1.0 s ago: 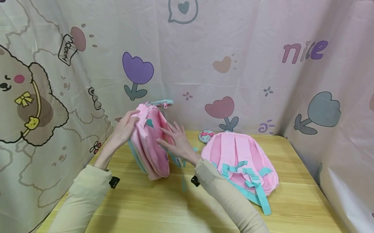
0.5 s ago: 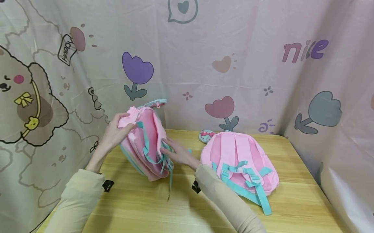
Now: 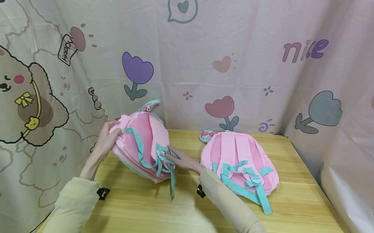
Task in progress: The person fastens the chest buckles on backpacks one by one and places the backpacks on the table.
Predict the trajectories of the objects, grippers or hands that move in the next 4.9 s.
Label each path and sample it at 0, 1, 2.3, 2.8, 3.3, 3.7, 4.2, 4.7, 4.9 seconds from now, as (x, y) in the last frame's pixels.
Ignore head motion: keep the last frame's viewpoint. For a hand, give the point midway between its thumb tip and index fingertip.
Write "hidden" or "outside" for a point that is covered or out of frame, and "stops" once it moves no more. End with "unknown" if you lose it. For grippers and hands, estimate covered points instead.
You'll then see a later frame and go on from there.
pink backpack with teal straps: (143, 145) (152, 155) (156, 157) stops
left hand: (114, 127) (118, 150) (153, 156) (160, 158) (157, 158) (151, 159) (144, 161) (146, 161) (148, 160)
right hand: (162, 151) (169, 162) (168, 162) (168, 164) (167, 165) (167, 165) (167, 166) (161, 167) (160, 168)

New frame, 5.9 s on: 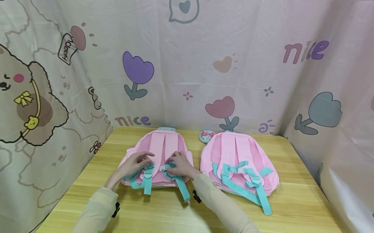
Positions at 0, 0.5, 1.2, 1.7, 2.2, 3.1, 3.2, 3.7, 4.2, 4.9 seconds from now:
left hand: (147, 160) (139, 156) (146, 162) (147, 158) (149, 161) (152, 163) stops

